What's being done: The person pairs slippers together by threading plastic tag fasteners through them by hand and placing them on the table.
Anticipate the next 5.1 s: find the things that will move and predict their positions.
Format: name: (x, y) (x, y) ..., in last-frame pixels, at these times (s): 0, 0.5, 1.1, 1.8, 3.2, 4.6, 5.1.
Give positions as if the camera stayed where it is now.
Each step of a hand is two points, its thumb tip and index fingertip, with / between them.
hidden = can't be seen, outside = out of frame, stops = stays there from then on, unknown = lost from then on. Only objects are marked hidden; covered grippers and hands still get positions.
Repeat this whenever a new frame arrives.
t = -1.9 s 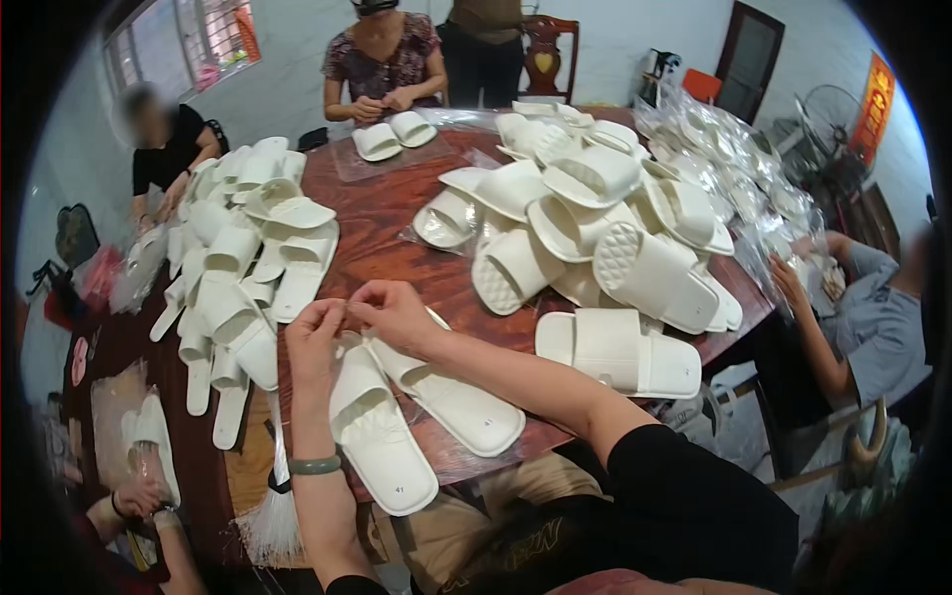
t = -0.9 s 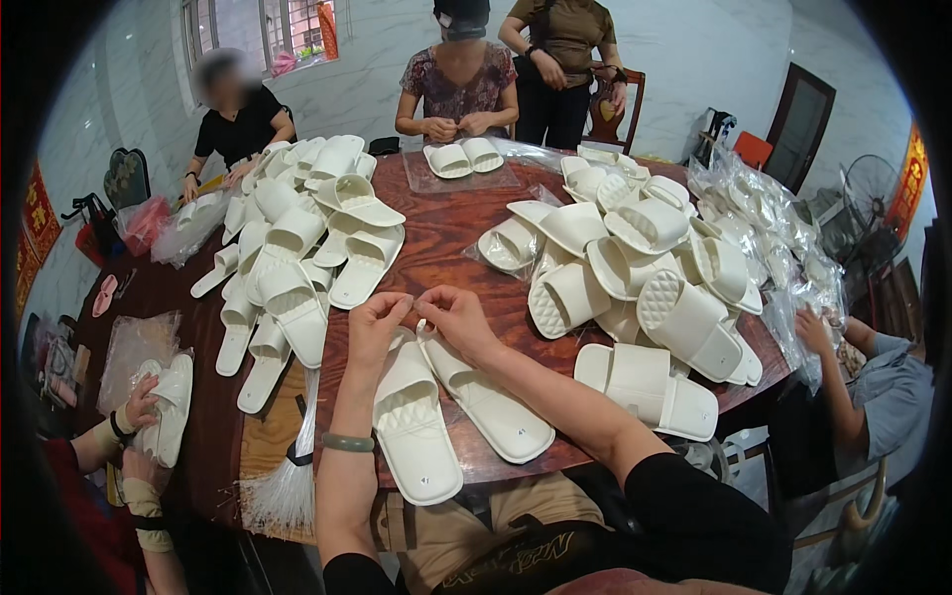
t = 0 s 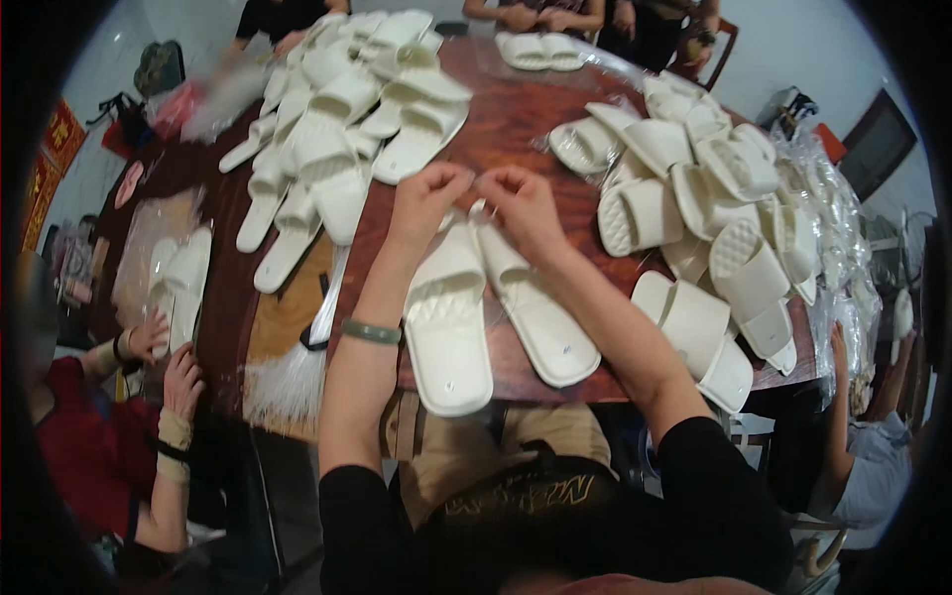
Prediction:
white slide slipper: (448, 315) (448, 315) (426, 300) (328, 239) (249, 305) stops
white slide slipper: (535, 302) (535, 302) (545, 315) (367, 260) (297, 279) stops
white slide slipper: hidden hidden hidden hidden hidden (780, 106) (797, 191)
thin plastic tag fastener: (476, 181) (473, 255) hidden hidden hidden hidden hidden
left hand: (465, 178)/(471, 179) (136, 483)/(100, 446) (502, 266)/(461, 277) (326, 238)/(316, 271) (398, 324)/(391, 316) (371, 348)/(363, 336) (386, 329)/(380, 317)
right hand: (479, 181)/(479, 187) (496, 169)/(486, 168) (460, 210)/(447, 188) (568, 401)/(582, 375) (556, 86)/(546, 73) (810, 129)/(808, 129) (811, 192)/(813, 179)

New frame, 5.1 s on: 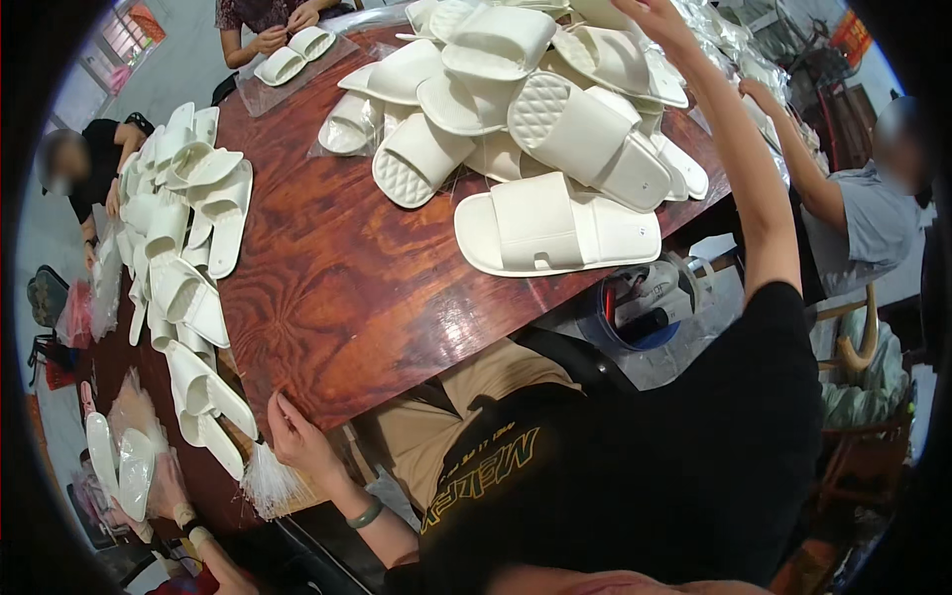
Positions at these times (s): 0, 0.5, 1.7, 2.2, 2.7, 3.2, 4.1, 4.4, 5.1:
white slide slipper: (602, 10) (631, 134) (303, 300) (303, 346) (304, 353) stops
white slide slipper: hidden hidden (355, 297) (334, 287) (320, 320) stops
thin plastic tag fastener: hidden hidden hidden hidden (323, 383) (364, 401) (316, 366) (304, 368) (285, 331)
left hand: (283, 399)/(276, 392) (338, 385)/(335, 370) (340, 331)/(275, 333) (295, 375)/(259, 366) (270, 417)/(272, 371) (385, 436)/(405, 413) (305, 351)/(319, 338) (295, 346)/(311, 339) (262, 290)/(265, 307)
right hand: (612, 2)/outside (659, 123)/(645, 82) (315, 266)/(296, 241) (336, 239)/(302, 214) (361, 350)/(343, 334) (329, 357)/(332, 349) (347, 389)/(318, 390) (336, 379)/(314, 379) (319, 361)/(301, 359)

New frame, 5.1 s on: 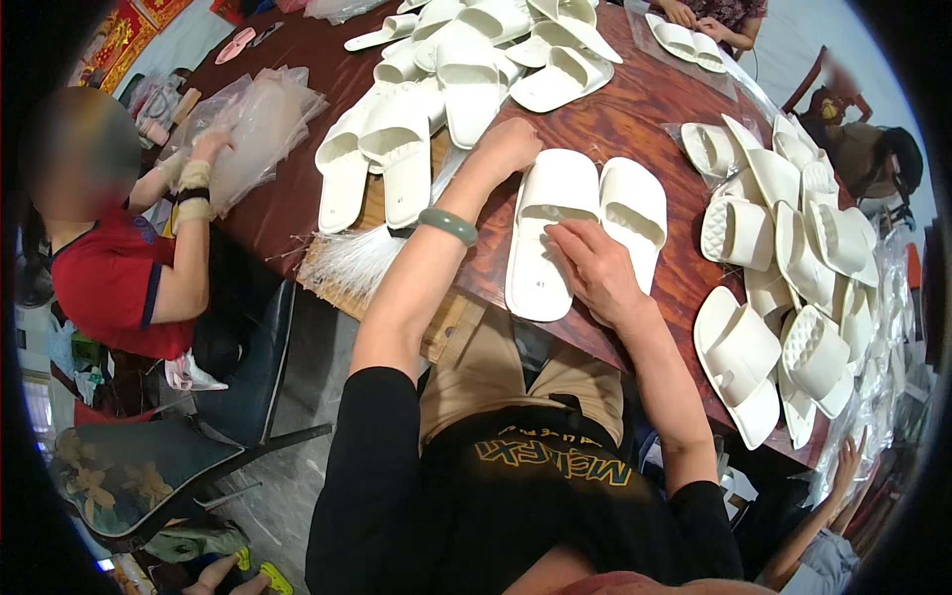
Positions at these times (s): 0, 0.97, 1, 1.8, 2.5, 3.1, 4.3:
thin plastic tag fastener: (538, 193) (618, 212) (620, 208) (608, 145) (618, 126) (619, 121) (613, 132)
left hand: (540, 146)/(524, 157) (631, 153)/(619, 162) (629, 152)/(618, 162) (605, 117)/(613, 124) (608, 113)/(616, 111) (613, 120)/(619, 114) (607, 126)/(611, 119)
right hand: (560, 249)/(556, 232) (631, 272)/(632, 282) (631, 263)/(632, 276) (624, 156)/(631, 132) (644, 129)/(639, 123) (631, 133)/(629, 125) (623, 136)/(622, 131)

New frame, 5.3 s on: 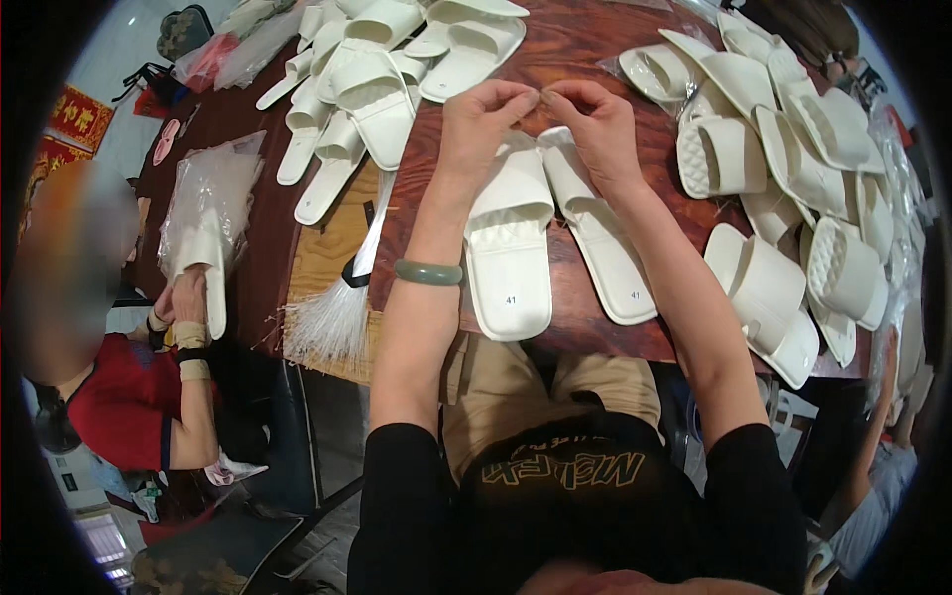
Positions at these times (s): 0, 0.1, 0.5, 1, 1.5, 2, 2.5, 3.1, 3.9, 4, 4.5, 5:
white slide slipper: (509, 238) (509, 238) (509, 238) (509, 238) (509, 238) (509, 238) (509, 238) (413, 226) (283, 237) stops
white slide slipper: (598, 228) (598, 228) (598, 228) (598, 228) (598, 228) (598, 228) (598, 228) (507, 233) (328, 224) stops
white slide slipper: (848, 272) (848, 272) (848, 272) (848, 272) (848, 272) (848, 272) (848, 272) (848, 272) (848, 272) (848, 272) (848, 272) (840, 208)
left hand: (531, 96)/(534, 93) (536, 92)/(537, 88) (536, 96)/(538, 93) (540, 96)/(542, 95) (538, 100)/(541, 98) (487, 72)/(488, 70) (476, 508)/(479, 477) (454, 219)/(451, 217) (276, 256)/(291, 252) (281, 291)/(295, 282) (458, 309)/(458, 297) (482, 352)/(480, 338)
right hand: (548, 95)/(547, 93) (555, 96)/(552, 94) (554, 98)/(553, 92) (556, 99)/(554, 96) (551, 102)/(551, 103) (556, 90)/(549, 93) (565, 71)/(553, 72) outside (704, 386)/(713, 379) (765, 375)/(778, 362) (875, 245)/(880, 199) (858, 166)/(844, 152)

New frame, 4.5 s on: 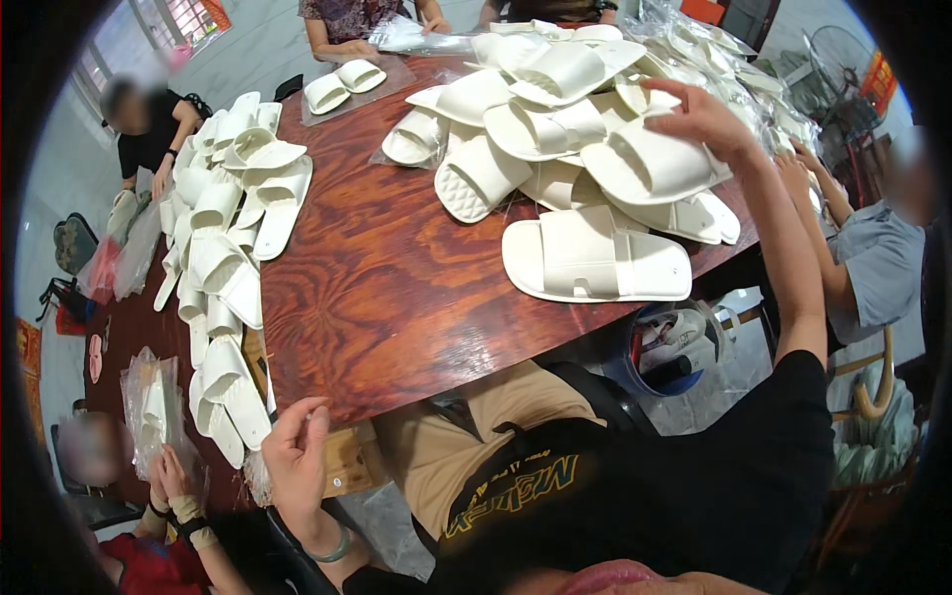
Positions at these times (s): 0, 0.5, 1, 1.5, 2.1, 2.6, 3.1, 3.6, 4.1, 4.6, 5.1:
white slide slipper: (654, 161) (599, 131) (369, 353) (362, 332) stops
thin plastic tag fastener: hidden hidden hidden (377, 410) (405, 402) (414, 371) (391, 385) (368, 370) (334, 324) (342, 294) (346, 278)
left hand: (319, 411)/(318, 404) (357, 434)/(355, 426) (377, 388)/(340, 356) (371, 414)/(314, 374) (409, 426)/(428, 426) (407, 370)/(424, 376) (369, 350)/(385, 347) (365, 322)/(380, 322) (291, 288)/(304, 311) (324, 257)/(324, 267) (351, 231)/(339, 246)
right hand: (653, 127)/(643, 85) (592, 82)/(578, 81) (385, 343)/(377, 296) (395, 409)/(379, 405) (359, 333)/(361, 342) (411, 358)/(421, 380) (403, 390)/(402, 400) (375, 383)/(369, 398) (368, 344)/(359, 361) (358, 331)/(354, 346) (358, 318)/(357, 331)

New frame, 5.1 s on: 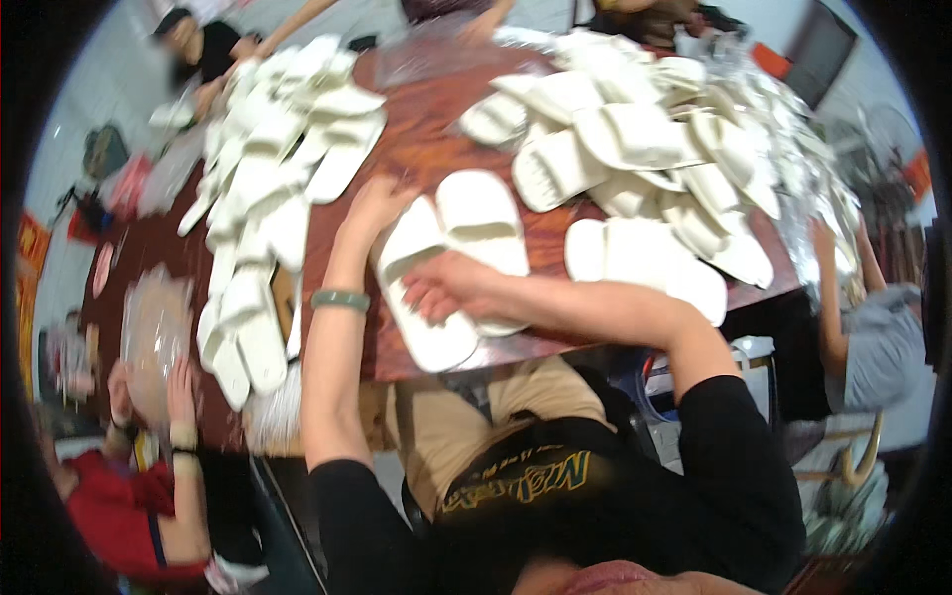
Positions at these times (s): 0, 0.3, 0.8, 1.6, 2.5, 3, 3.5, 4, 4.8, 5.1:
thin plastic tag fastener: (406, 231) (421, 230) (448, 251) (468, 230) (464, 205) stops
left hand: (421, 187)/(402, 198) (422, 184)/(412, 197) (400, 179)/(400, 185) (460, 190)/(454, 201) (465, 182)/(455, 195) (470, 180)/(467, 195) (464, 191)/(461, 203) (469, 191)/(473, 195) (466, 192)/(463, 203) (465, 189)/(458, 201)
right hand: (414, 272)/(407, 285) (437, 272)/(427, 284) (515, 306)/(504, 304) (503, 299)/(495, 283) (488, 247)/(488, 237) stops

